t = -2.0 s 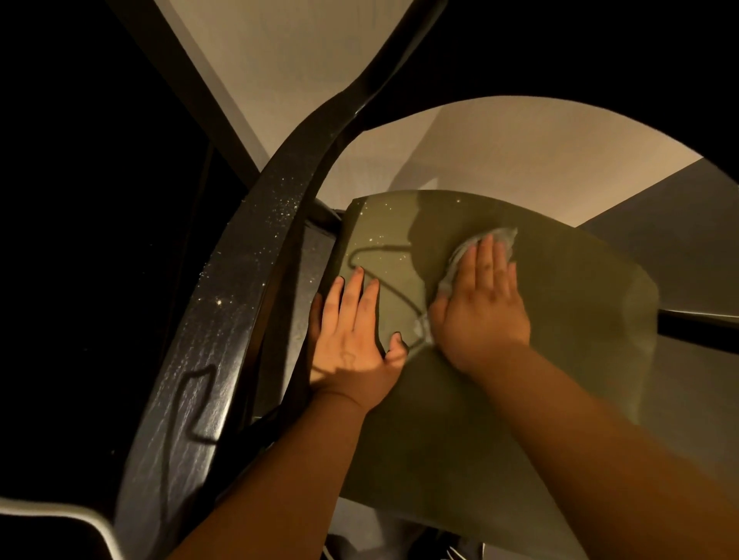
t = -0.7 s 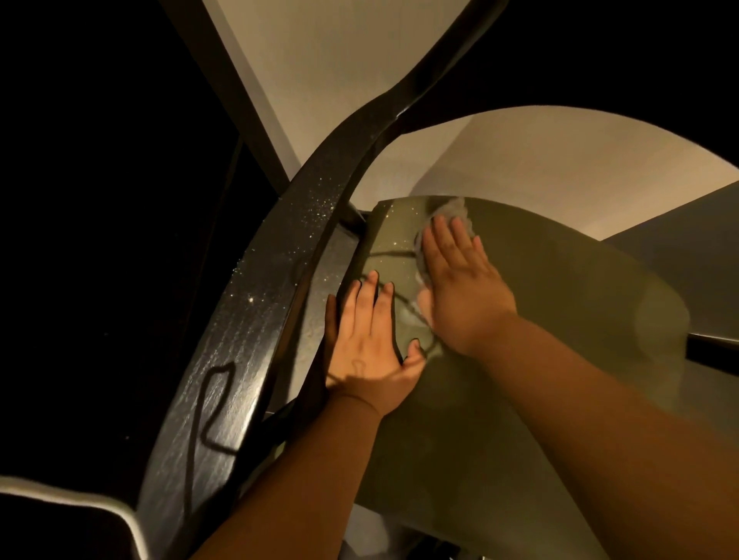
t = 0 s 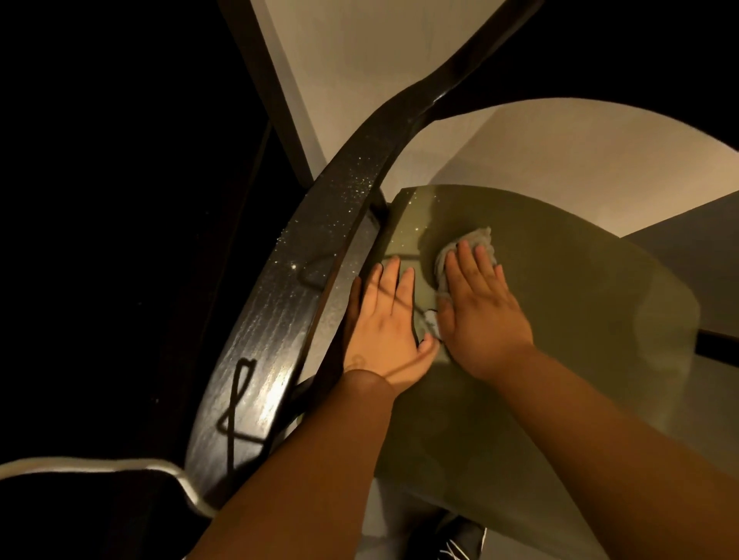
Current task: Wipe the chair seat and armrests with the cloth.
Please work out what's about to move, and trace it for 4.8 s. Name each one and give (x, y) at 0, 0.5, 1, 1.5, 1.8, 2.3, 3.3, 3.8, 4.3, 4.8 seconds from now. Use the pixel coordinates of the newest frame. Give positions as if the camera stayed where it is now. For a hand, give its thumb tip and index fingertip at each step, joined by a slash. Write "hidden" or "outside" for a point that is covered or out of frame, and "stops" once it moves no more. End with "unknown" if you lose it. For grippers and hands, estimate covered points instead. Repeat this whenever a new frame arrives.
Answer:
grey cleaning cloth: (460, 271) (432, 298) (417, 297) (404, 310) (391, 267) (373, 296) (387, 284) (393, 281) (421, 242) (421, 210)
left hand: (429, 330)/(403, 268) (397, 358)/(368, 301) (402, 358)/(371, 302) (394, 342)/(366, 299) (397, 364)/(368, 301) (377, 379)/(345, 320) (381, 372)/(347, 313) (382, 373)/(348, 313) (378, 322)/(353, 278) (376, 326)/(356, 287)
right hand: (443, 292)/(451, 249) (410, 323)/(429, 270) (399, 323)/(411, 272) (389, 330)/(393, 285) (373, 285)/(380, 242) (357, 305)/(348, 265) (377, 295)/(376, 249) (376, 300)/(383, 249) (411, 254)/(425, 210) (412, 225)/(430, 175)

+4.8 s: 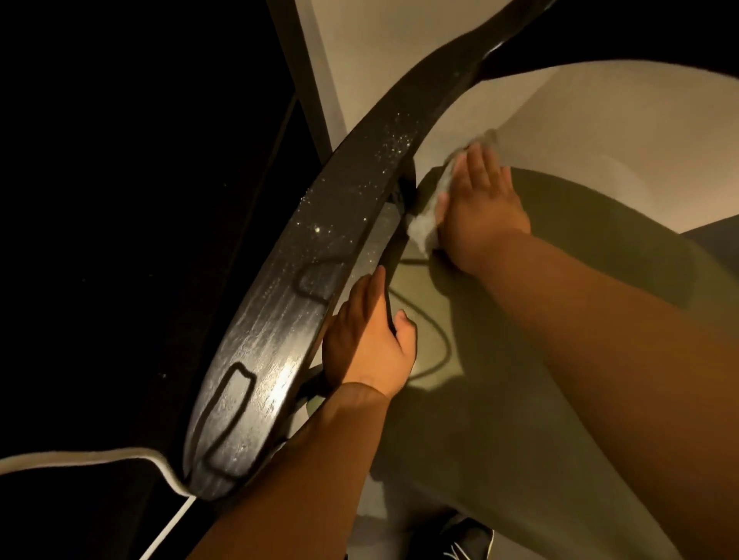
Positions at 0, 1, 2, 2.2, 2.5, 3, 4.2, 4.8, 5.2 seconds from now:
grey cleaning cloth: (453, 191) (437, 184) (431, 217) (402, 298) (412, 284) (402, 423) (248, 308) (240, 334) (267, 284)
left hand: (397, 313)/(377, 270) (402, 314)/(375, 272) (393, 348)/(357, 296) (388, 379)/(354, 319) (386, 407)/(357, 340) (352, 533)/(338, 460) (209, 419)/(222, 390) (230, 400)/(249, 381) (215, 408)/(244, 423)
right hand: (442, 206)/(465, 153) (432, 189)/(446, 145) (434, 241)/(430, 182) (428, 331)/(407, 281) (419, 302)/(420, 252) (404, 441)/(396, 398) (224, 348)/(260, 253) (229, 403)/(242, 305) (263, 342)/(282, 245)

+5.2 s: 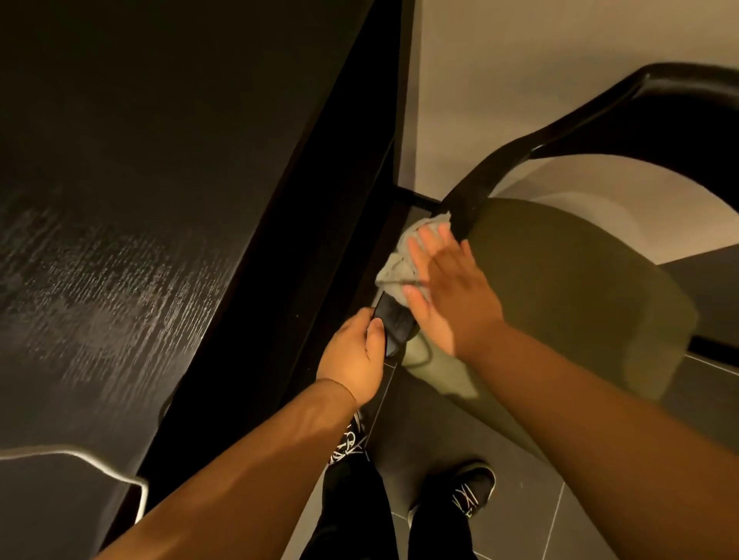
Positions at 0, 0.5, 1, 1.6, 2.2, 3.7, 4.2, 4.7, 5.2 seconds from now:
grey cleaning cloth: (412, 259) (407, 272) (411, 262) (430, 230) (459, 194) (494, 155) (508, 145) stops
left hand: (375, 319)/(381, 332) (380, 318)/(375, 305) (383, 316)/(376, 299) (400, 276)/(393, 282) (404, 276)/(391, 287) (409, 275)/(394, 293) (420, 262)/(403, 266) (455, 197)/(439, 198) (469, 193)/(445, 198)
right hand: (411, 285)/(418, 240) (405, 302)/(410, 257) (411, 289)/(413, 248) (431, 253)/(434, 214) (453, 211)/(465, 173) (481, 169)/(503, 138) (497, 159)/(518, 124) (495, 163)/(522, 130) (494, 167)/(514, 134)

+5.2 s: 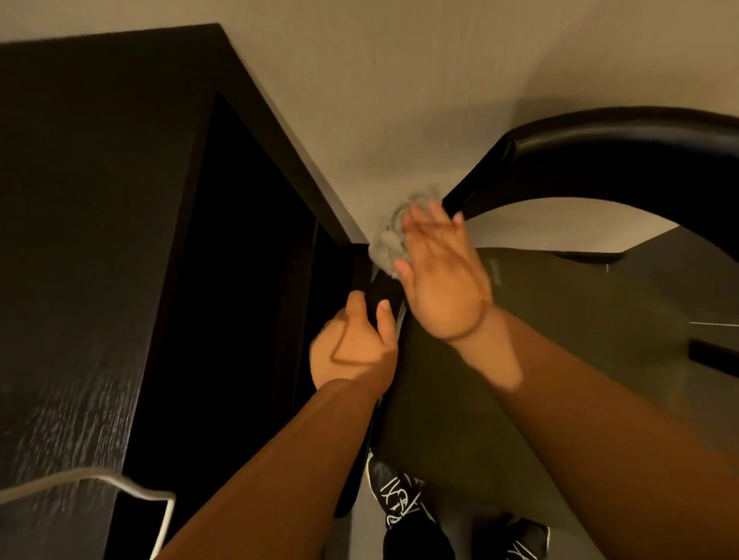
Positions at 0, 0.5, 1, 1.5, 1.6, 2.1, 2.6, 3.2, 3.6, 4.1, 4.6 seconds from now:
grey cleaning cloth: (404, 234) (400, 264) (411, 240) (419, 233) (422, 232) (494, 181) (533, 157) (520, 160) (550, 146) (532, 157) (534, 156)
left hand: (381, 301)/(365, 302) (378, 300)/(371, 313) (374, 300)/(358, 291) (381, 298)/(366, 280) (382, 298)/(366, 280) (385, 304)/(371, 288) (383, 301)/(367, 286) (388, 302)/(368, 281) (446, 228)/(426, 211) (439, 233)/(425, 234) (441, 223)/(425, 230)
right hand: (401, 260)/(412, 217) (391, 278)/(429, 237) (396, 239)/(452, 229) (407, 229)/(463, 220) (412, 224)/(468, 218) (472, 162)/(549, 171) (572, 136)/(599, 169) (526, 139)/(571, 175) (576, 114)/(613, 170) (550, 121)/(583, 179) (546, 108)/(585, 179)

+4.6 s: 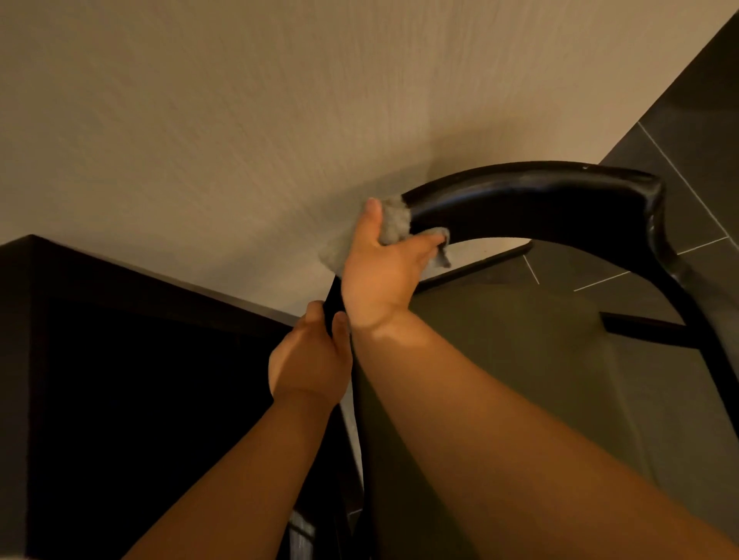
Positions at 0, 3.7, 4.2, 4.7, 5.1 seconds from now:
grey cleaning cloth: (387, 236) (539, 193) (588, 160) (562, 176) (598, 180)
left hand: (337, 316)/(326, 326) (429, 172)/(406, 220) stops
right hand: (373, 201)/(441, 235) (576, 153)/(579, 233) (540, 145)/(635, 123) (573, 149)/(601, 151) (608, 162)/(633, 182)

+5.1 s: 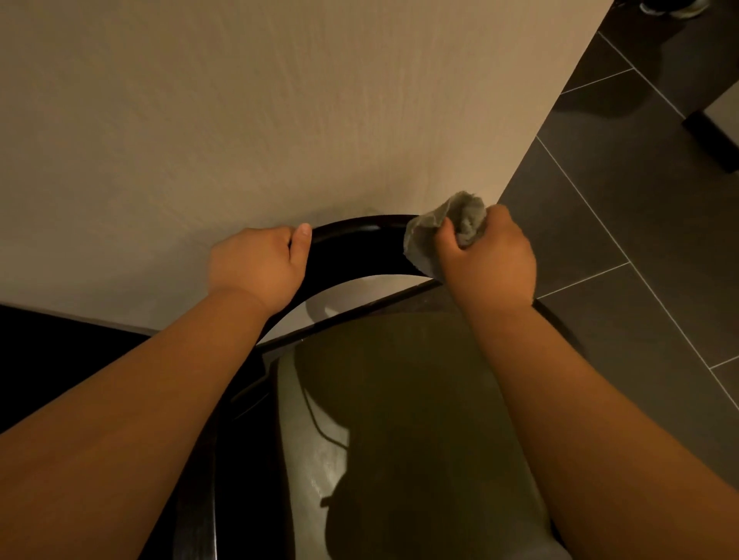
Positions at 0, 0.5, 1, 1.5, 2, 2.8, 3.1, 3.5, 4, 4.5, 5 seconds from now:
grey cleaning cloth: (446, 232) (445, 226) (442, 228) (442, 227) (472, 241) (460, 240) (483, 283) (498, 292) (492, 284) (486, 275) (504, 295)
left hand: (304, 225)/(288, 265) (302, 223)/(283, 262) (297, 224)/(280, 258) (308, 223)/(293, 250) (439, 210)/(405, 227) (425, 204)/(399, 221) (424, 203)/(399, 225) (425, 203)/(402, 226) (424, 204)/(401, 227) (424, 203)/(401, 227) (430, 206)/(404, 232)
right hand: (449, 218)/(474, 234) (454, 206)/(460, 224) (453, 203)/(457, 224) (455, 209)/(466, 230) (487, 228)/(492, 247) (456, 233)/(477, 235) (462, 277)/(496, 269) (471, 291)/(516, 290) (462, 283)/(504, 280) (460, 274)/(495, 270) (480, 289)/(518, 291)

